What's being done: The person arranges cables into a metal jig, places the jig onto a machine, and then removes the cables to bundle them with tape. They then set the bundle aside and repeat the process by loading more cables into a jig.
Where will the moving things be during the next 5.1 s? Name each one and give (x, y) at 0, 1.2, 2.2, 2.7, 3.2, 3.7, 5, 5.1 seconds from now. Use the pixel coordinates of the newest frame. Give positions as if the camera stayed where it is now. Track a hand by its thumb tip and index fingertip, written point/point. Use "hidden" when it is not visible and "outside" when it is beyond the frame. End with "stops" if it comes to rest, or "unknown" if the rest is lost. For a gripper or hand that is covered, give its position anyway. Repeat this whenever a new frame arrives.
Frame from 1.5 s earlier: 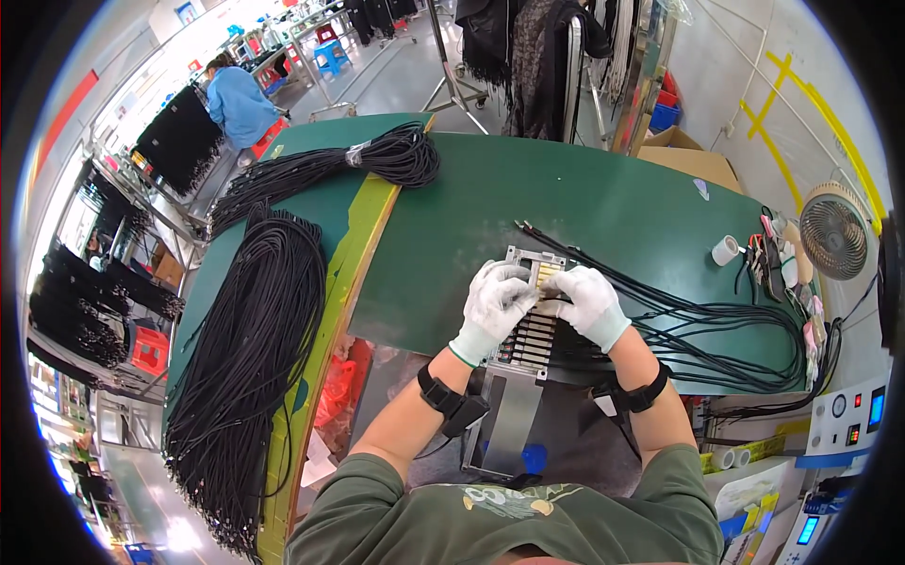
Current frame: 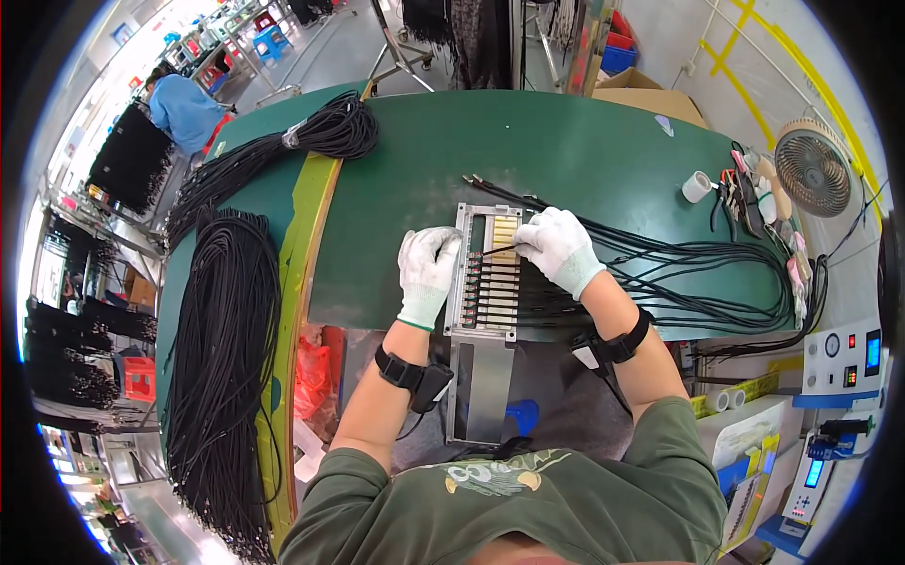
black cable with metal plugs: hidden (560, 223) (552, 252) stops
left hand: (455, 240)/(454, 237) (501, 260)/(497, 246) (485, 246)/(476, 244) (477, 240)/(469, 241) (475, 240)/(467, 237) (475, 241)/(470, 234) (497, 264)/(499, 245) (498, 264)/(500, 245)
right hand: (518, 250)/(522, 244) (525, 231)/(531, 226) (517, 253)/(516, 239) (523, 247)/(525, 240) (523, 247)/(524, 240) (519, 252)/(518, 242) (529, 228)/(534, 224) (538, 216)/(543, 213)

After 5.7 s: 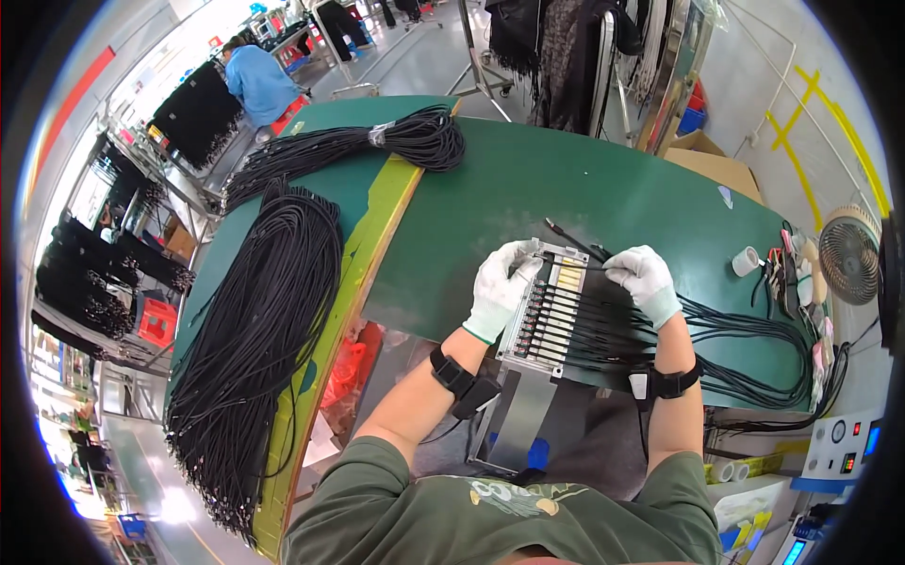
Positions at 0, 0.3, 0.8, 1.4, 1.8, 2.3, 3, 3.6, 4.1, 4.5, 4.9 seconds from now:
black cable with metal plugs: (622, 271) (607, 283) (587, 298) (612, 280) (619, 288) (620, 287) (606, 284) (606, 284) hidden hidden hidden
left hand: (539, 263)/(535, 254) (541, 271)/(538, 260) (552, 280)/(547, 272) (521, 261)/(515, 253) (522, 265)/(519, 257) (559, 292)/(561, 272) (561, 292)/(565, 281) (561, 295)/(566, 276) (555, 296)/(561, 273) (559, 296)/(563, 274) (562, 291)/(556, 279)
right hand: (612, 274)/(612, 266) (580, 289)/(580, 276) (566, 292)/(567, 278) (581, 279)/(583, 275) (589, 284)/(591, 279) (589, 275)/(593, 268) (604, 261)/(611, 258) (607, 254)/(608, 248) (600, 260)/(601, 254) (599, 264)/(601, 259) (589, 272)/(591, 267)

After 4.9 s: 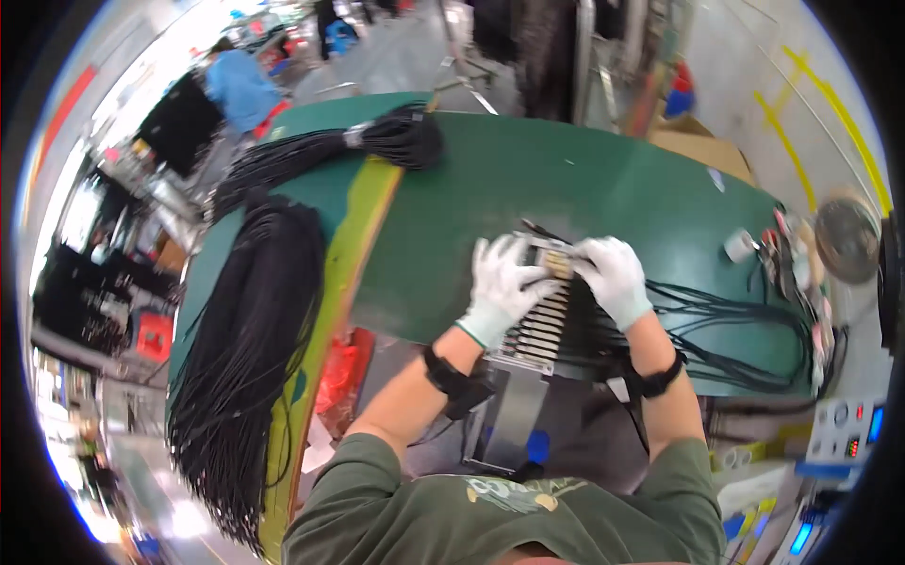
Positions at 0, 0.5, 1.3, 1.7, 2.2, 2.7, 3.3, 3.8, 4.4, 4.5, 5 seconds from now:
black cable with metal plugs: (600, 266) (581, 271) (588, 272) (591, 270) (594, 272) hidden hidden hidden hidden hidden hidden
black cable with metal plugs: hidden hidden hidden hidden hidden (602, 253) (575, 272) (585, 264) (595, 262) (593, 265) (605, 280)
left hand: (545, 283)/(538, 272) (546, 273)/(537, 265) (521, 259)/(515, 251) (501, 248)/(497, 239) (527, 267)/(524, 250) (541, 275)/(540, 256) (529, 265)/(526, 255) (507, 249)/(499, 243) (512, 253)/(507, 242) (528, 261)/(525, 245) (542, 278)/(546, 255)
right hand: (571, 263)/(573, 257) (554, 274)/(555, 265) (565, 275)/(562, 264) (566, 266)/(562, 259) (567, 270)/(564, 261) (587, 252)/(585, 242) (547, 275)/(550, 260) (558, 264)/(562, 258) (566, 256)/(573, 254) (565, 258)/(571, 256) (645, 270)/(643, 263)

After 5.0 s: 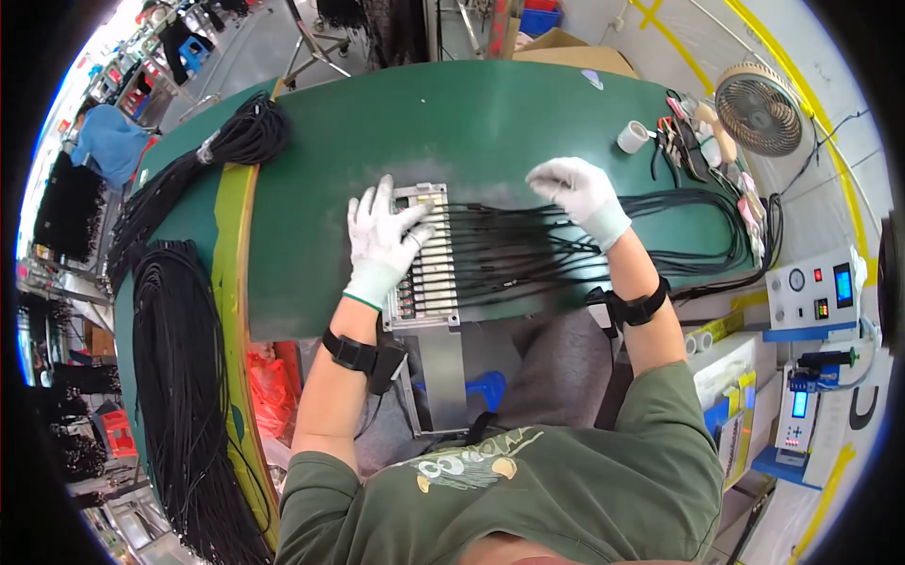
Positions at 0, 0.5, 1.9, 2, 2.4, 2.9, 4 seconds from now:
black cable with metal plugs: hidden (552, 268) (459, 198) (456, 199) (461, 201) (465, 199) (479, 193)
left hand: (429, 228)/(426, 203) (431, 228)/(426, 202) (416, 209)/(412, 210) (411, 209)/(409, 211) (413, 207)/(406, 205) (419, 209)/(413, 207) (383, 201)/(378, 202)
right hand: (533, 189)/(529, 182) (542, 274)/(545, 266) (424, 216)/(422, 204) (423, 214)/(420, 201) (434, 214)/(430, 202) (430, 218)/(431, 205) (451, 198)/(455, 194)

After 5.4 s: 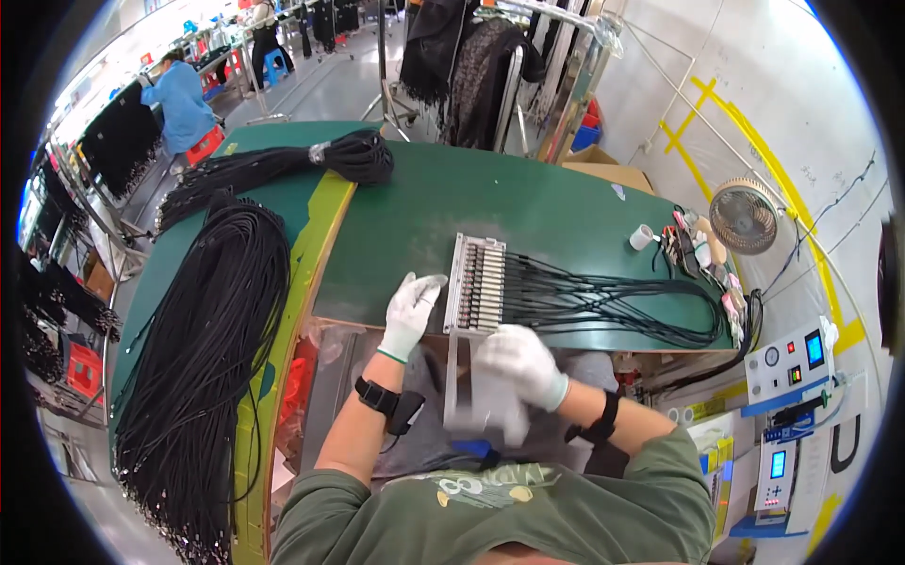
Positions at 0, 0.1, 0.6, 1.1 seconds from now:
hinged metal jig cover: (496, 393) (505, 298) (478, 286) (478, 286)
left hand: (434, 286)/(441, 283) (435, 286)/(442, 282) (412, 285)/(424, 280) (489, 344)/(506, 343)
right hand: (495, 366)/(476, 350) (511, 308)/(503, 285) (609, 351)/(614, 333) (706, 532)/(709, 541)

